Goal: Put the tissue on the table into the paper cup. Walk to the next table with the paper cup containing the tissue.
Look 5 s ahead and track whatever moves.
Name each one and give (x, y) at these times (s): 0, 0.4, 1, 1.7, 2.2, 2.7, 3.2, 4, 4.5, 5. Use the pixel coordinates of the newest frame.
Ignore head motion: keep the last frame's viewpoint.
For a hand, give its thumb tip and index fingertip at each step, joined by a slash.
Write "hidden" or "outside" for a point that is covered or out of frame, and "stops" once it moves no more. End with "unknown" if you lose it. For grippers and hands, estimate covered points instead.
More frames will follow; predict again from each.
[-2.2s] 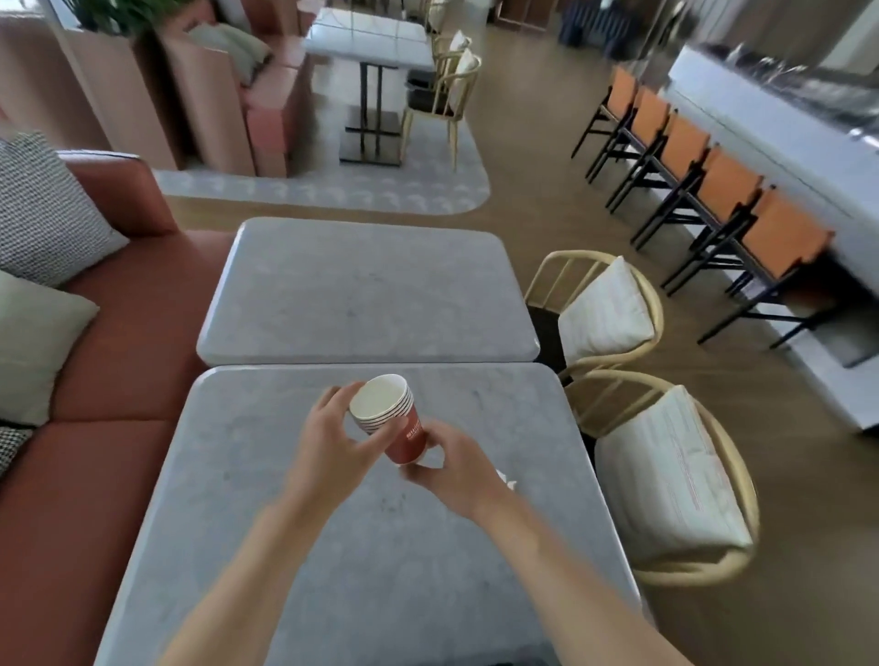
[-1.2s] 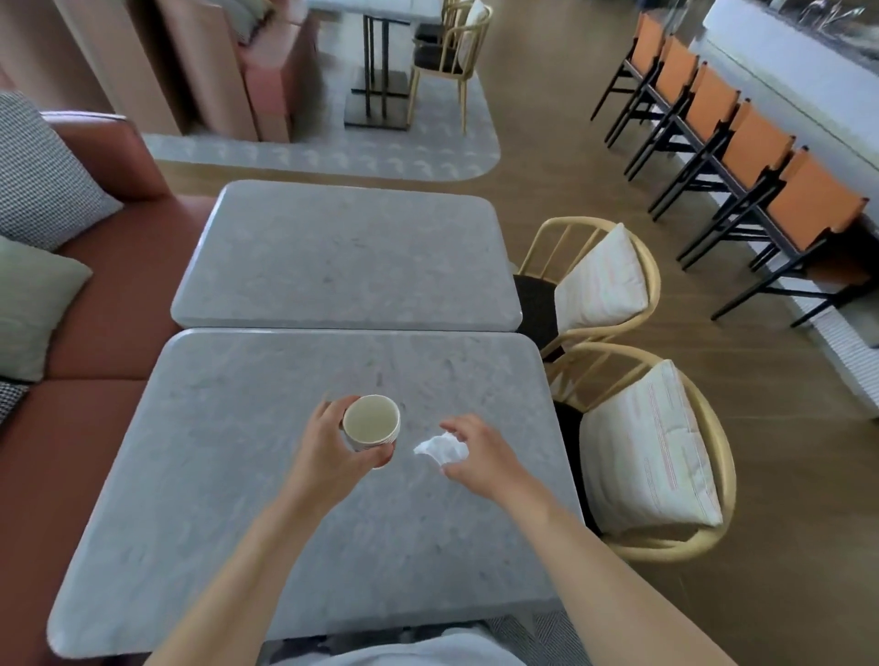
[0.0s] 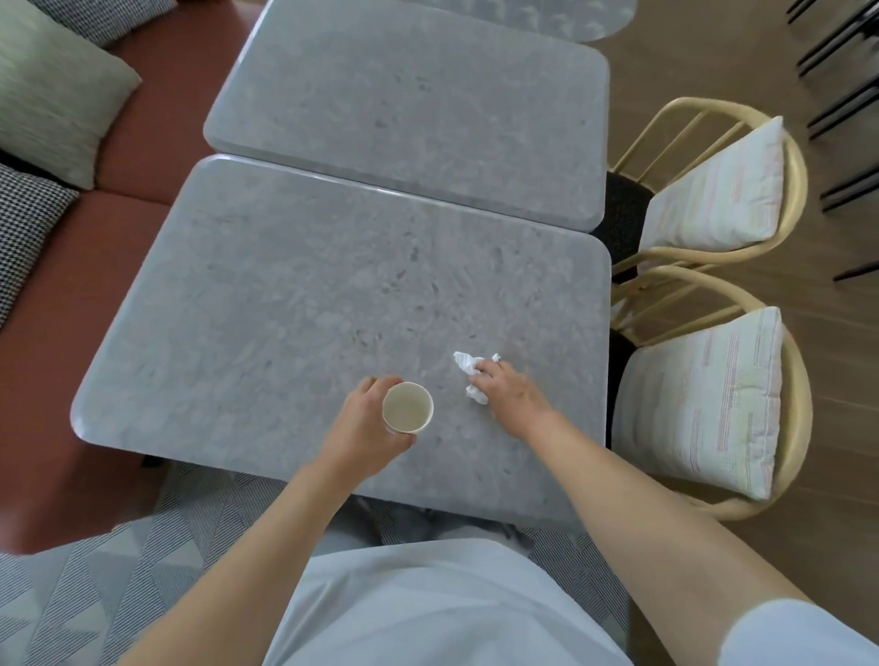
stack of red paper cups: (407, 409) (426, 411) (431, 410) (447, 400) (449, 398) (444, 399) (441, 403) (440, 396) (389, 365) (263, 388)
crumpled white tissue: (474, 375) (482, 384) (476, 392) (463, 373) (448, 389) (452, 398) (442, 394) (448, 394) (399, 364) (248, 400)
left hand: (414, 436)/(404, 386) (434, 440)/(423, 388) (439, 435)/(428, 388) (464, 414)/(453, 376) (453, 420)/(447, 384) (456, 427)/(447, 384) (449, 433)/(443, 382) (449, 421)/(444, 369) (407, 390)/(384, 339) (295, 408)/(241, 356)
right hand: (492, 392)/(472, 376) (493, 418)/(482, 372) (474, 402)/(477, 392) (470, 399)/(455, 374) (468, 431)/(447, 407) (481, 436)/(456, 411) (468, 437)/(437, 402) (478, 417)/(446, 385) (464, 376)/(424, 339) (328, 416)/(301, 360)

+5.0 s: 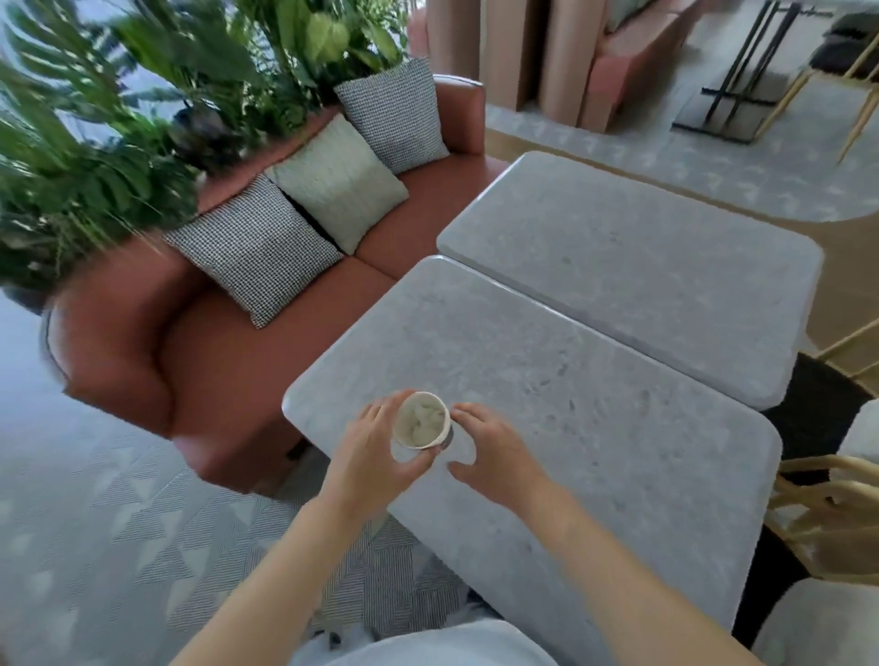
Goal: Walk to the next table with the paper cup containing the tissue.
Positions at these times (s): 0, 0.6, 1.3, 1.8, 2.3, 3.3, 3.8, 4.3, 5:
stack of red paper cups: (423, 423) (200, 490) outside outside outside hidden hidden hidden hidden
crumpled white tissue: (422, 423) (178, 495) hidden hidden hidden hidden hidden hidden hidden
left hand: (437, 447)/(418, 395) (189, 513)/(163, 459) outside outside outside unknown
right hand: (450, 468)/(448, 417) (232, 533)/(237, 482) outside outside outside unknown

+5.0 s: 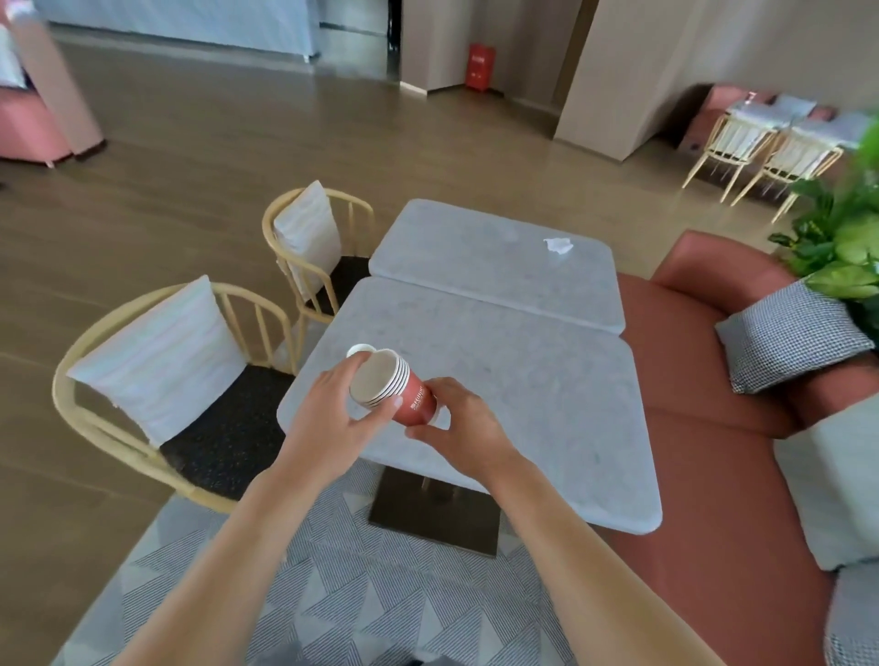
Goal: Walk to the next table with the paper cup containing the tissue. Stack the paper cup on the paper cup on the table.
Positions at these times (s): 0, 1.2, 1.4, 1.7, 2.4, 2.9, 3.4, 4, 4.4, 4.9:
stack of red paper cups: (391, 386) (324, 280) (318, 306) (320, 342) (323, 371) (380, 384) (432, 398) (438, 391) (465, 380) (477, 383)
crumpled white tissue: hidden (322, 278) (317, 307) (320, 342) (322, 372) (379, 384) (432, 398) (438, 391) (463, 378) hidden
single red paper cup: (360, 352) (360, 352) (360, 352) (360, 352) (364, 365) (441, 401) (485, 431) (493, 432) (492, 433) (483, 430)
left hand: (397, 397)/(375, 352) (336, 290)/(325, 268) (333, 319)/(319, 294) (328, 357)/(319, 331) (329, 387)/(320, 360) (386, 404)/(378, 372) (438, 418)/(432, 387) (453, 409)/(437, 384) (467, 398)/(462, 365) (477, 401)/(472, 367)
right hand: (410, 429)/(417, 395) (378, 339)/(393, 317) (365, 350)/(384, 329) (355, 359)/(378, 329) (359, 374)/(363, 348) (450, 417)/(437, 385) (498, 446)/(475, 416) (508, 473)/(518, 422) (474, 456)/(503, 432) (473, 442)/(488, 427)

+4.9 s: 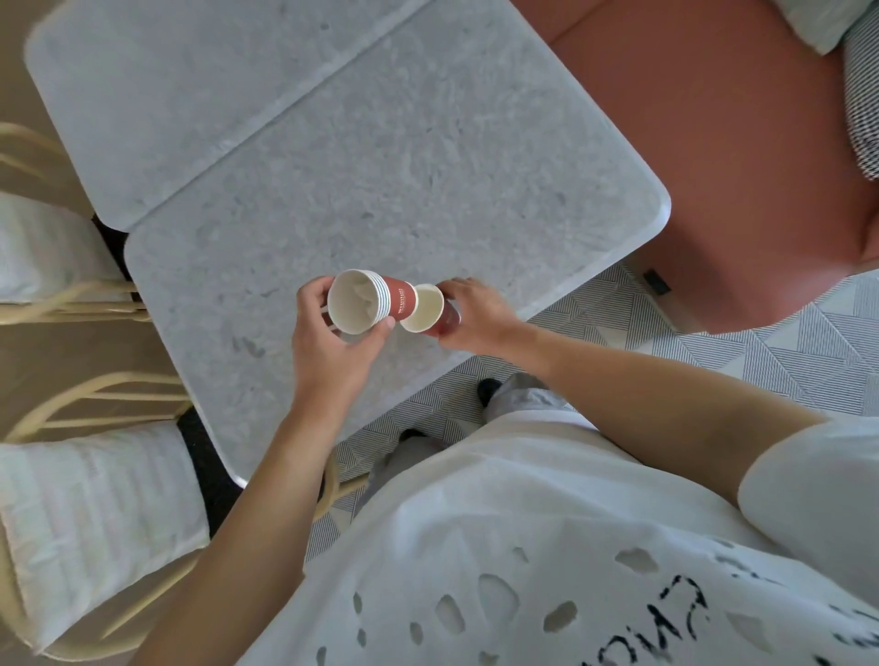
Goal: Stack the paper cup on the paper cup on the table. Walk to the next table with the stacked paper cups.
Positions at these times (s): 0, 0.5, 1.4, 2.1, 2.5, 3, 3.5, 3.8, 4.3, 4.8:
stack of red paper cups: (368, 301) (389, 333) (408, 339) (400, 339) (400, 338) (394, 355) (337, 397) (252, 467) outside outside
single red paper cup: (429, 310) (428, 333) (440, 339) (433, 336) (433, 335) (425, 344) (368, 382) (285, 440) outside outside
left hand: (390, 322)/(341, 286) (408, 352)/(368, 314) (426, 355)/(390, 319) (421, 356)/(382, 321) (421, 356)/(382, 322) (416, 366)/(369, 342) (344, 400)/(312, 382) (265, 477)/(210, 459) outside outside
right hand: (432, 336)/(430, 298) (440, 357)/(428, 320) (445, 359)/(429, 323) (438, 351)/(420, 317) (435, 351)/(420, 320) (436, 359)/(416, 331) (384, 398)/(360, 377) (309, 449)/(279, 434) outside outside

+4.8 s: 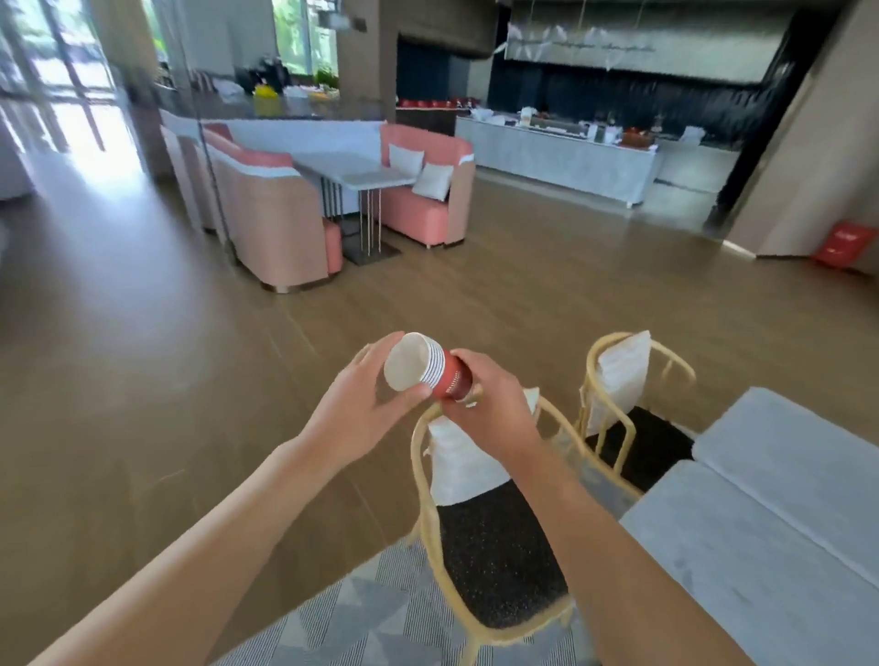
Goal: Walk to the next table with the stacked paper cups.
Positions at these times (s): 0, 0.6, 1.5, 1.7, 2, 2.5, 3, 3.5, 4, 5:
stack of red paper cups: (419, 365) (353, 222) (347, 180) (341, 173) (320, 169) (332, 163) (396, 160) (443, 164) (469, 160) (558, 171)
single red paper cup: (452, 378) (375, 243) (360, 196) (353, 189) (330, 182) (340, 175) (402, 170) (446, 173) (468, 167) (560, 178)
left hand: (430, 383)/(408, 335) (362, 227)/(346, 202) (349, 172)/(342, 162) (343, 166)/(337, 159) (321, 163)/(317, 156) (334, 158)/(330, 152) (398, 157)/(394, 150) (443, 161)/(443, 154) (465, 155)/(470, 149) (554, 166)/(560, 162)
right hand: (443, 401)/(452, 357) (371, 268)/(375, 234) (357, 215)/(364, 196) (350, 207)/(359, 190) (327, 198)/(336, 184) (338, 188)/(346, 176) (398, 180)/(405, 171) (442, 183)/(452, 176) (464, 180)/(476, 174) (556, 191)/(567, 181)

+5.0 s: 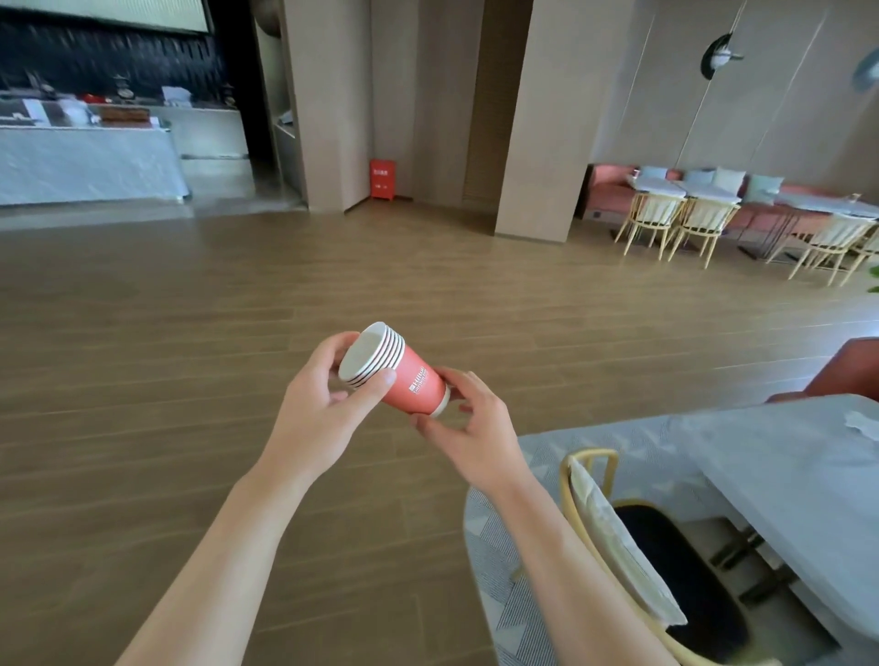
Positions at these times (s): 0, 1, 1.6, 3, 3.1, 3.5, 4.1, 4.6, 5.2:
stack of red paper cups: (383, 363) (519, 290) (476, 249) (595, 229) (605, 232) (633, 230) (652, 241) (706, 237) (787, 257)
single red paper cup: (416, 386) (536, 307) (487, 262) (601, 240) (610, 243) (634, 240) (650, 247) (705, 245) (784, 266)
left hand: (388, 372)/(373, 335) (521, 287)/(519, 272) (474, 243)/(475, 235) (600, 225)/(597, 217) (609, 228)/(607, 222) (633, 226)/(638, 222) (651, 234)/(659, 236) (705, 230)/(714, 232) (788, 250)/(798, 250)
right hand: (418, 421)/(423, 374) (530, 332)/(542, 308) (482, 282)/(498, 268) (593, 251)/(605, 246) (601, 253)/(615, 249) (625, 247)/(640, 246) (639, 252)/(653, 254) (693, 251)/(709, 253) (768, 273)/(785, 275)

